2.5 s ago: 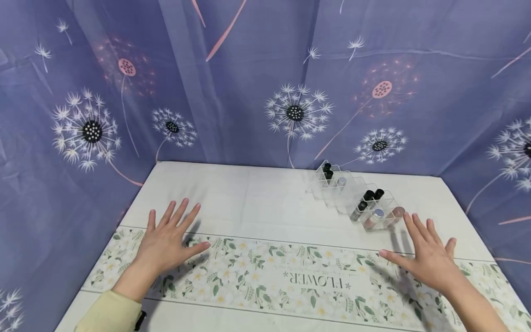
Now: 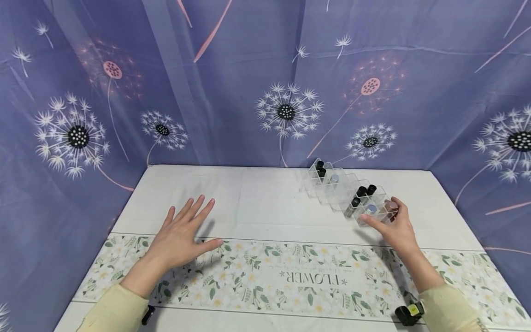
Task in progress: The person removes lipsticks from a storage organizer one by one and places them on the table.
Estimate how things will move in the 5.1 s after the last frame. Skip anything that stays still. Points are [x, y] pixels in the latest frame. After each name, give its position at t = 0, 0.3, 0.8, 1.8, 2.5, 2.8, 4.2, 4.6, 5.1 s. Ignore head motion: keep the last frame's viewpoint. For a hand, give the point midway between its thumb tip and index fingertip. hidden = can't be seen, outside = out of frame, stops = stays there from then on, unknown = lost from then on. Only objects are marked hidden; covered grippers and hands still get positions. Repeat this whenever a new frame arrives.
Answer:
clear plastic lipstick organizer: [348, 194] [347, 194] [347, 193] [343, 194] [331, 197] [323, 198] [302, 205] stops
black lipstick: [319, 168] [319, 168] [319, 168] [313, 170] [296, 178] [289, 182] [266, 191] stops
black lipstick: [322, 175] [322, 175] [322, 175] [316, 177] [300, 186] [293, 189] [271, 199] stops
silver lipstick with pale blue top: [334, 182] [334, 182] [334, 182] [329, 183] [315, 189] [307, 193] [286, 199] stops
right hand: [383, 206] [383, 206] [381, 206] [377, 204] [365, 204] [357, 204] [336, 206] stops

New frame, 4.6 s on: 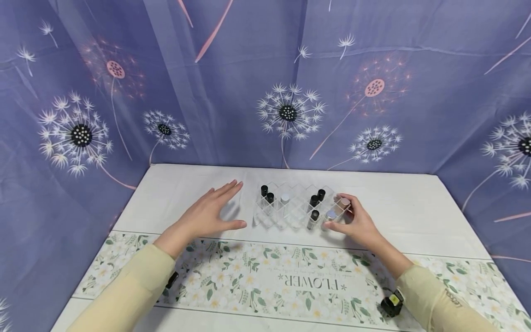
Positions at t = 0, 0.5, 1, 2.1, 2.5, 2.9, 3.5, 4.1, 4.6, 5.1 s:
black lipstick: [265, 193] [264, 192] [264, 192] [264, 192] [264, 192] [265, 192] [265, 191] [263, 188] [260, 182] [251, 184]
left hand: [246, 203] [255, 194] [261, 187] [267, 188] [268, 187] [268, 189] [268, 188] [267, 182] [263, 175] [253, 176]

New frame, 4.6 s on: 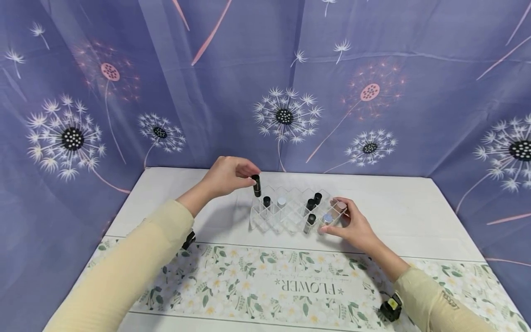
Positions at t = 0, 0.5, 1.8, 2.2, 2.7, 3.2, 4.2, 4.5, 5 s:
black lipstick: [256, 185] [248, 187] [221, 230] [218, 237] [214, 244] stops
left hand: [260, 178] [250, 179] [223, 222] [220, 231] [217, 238] [215, 241] [219, 237] [224, 227] [238, 213]

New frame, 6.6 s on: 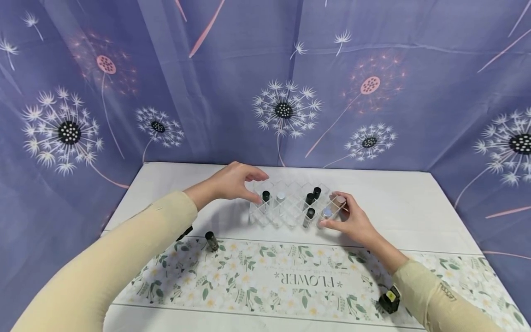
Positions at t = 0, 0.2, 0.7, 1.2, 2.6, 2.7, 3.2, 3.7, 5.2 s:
black lipstick: [266, 198] [266, 198] [266, 198] [266, 198] [265, 192] [264, 190] [258, 185] [250, 197] [235, 235]
left hand: [268, 190] [269, 191] [271, 193] [271, 195] [270, 186] [269, 184] [263, 179] [254, 191] [240, 231]

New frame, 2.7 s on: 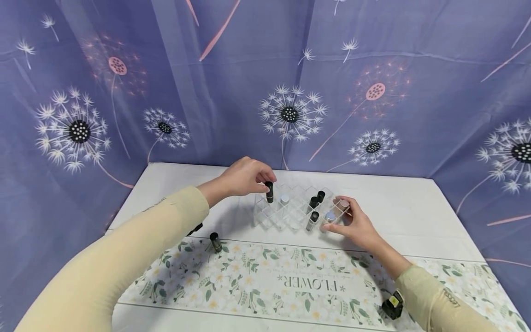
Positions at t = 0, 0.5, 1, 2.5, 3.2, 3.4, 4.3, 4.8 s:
black lipstick: [270, 192] [264, 187] [257, 198] [240, 236] [240, 240] stops
left hand: [274, 186] [268, 181] [260, 193] [245, 233] [245, 236] [244, 238] [243, 239] [252, 228]

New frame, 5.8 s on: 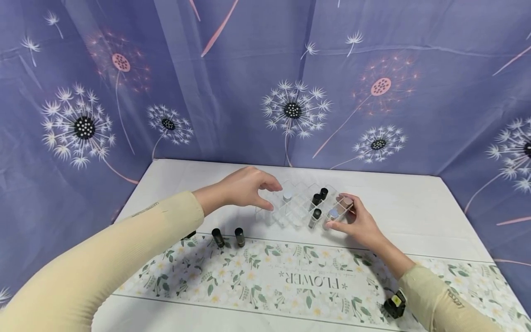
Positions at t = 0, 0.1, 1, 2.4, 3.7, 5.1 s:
silver lipstick with pale blue top: [287, 198] [287, 198] [287, 198] [288, 197] [288, 193] [275, 205]
left hand: [281, 201] [282, 198] [287, 187] [292, 197] [293, 187] [281, 197]

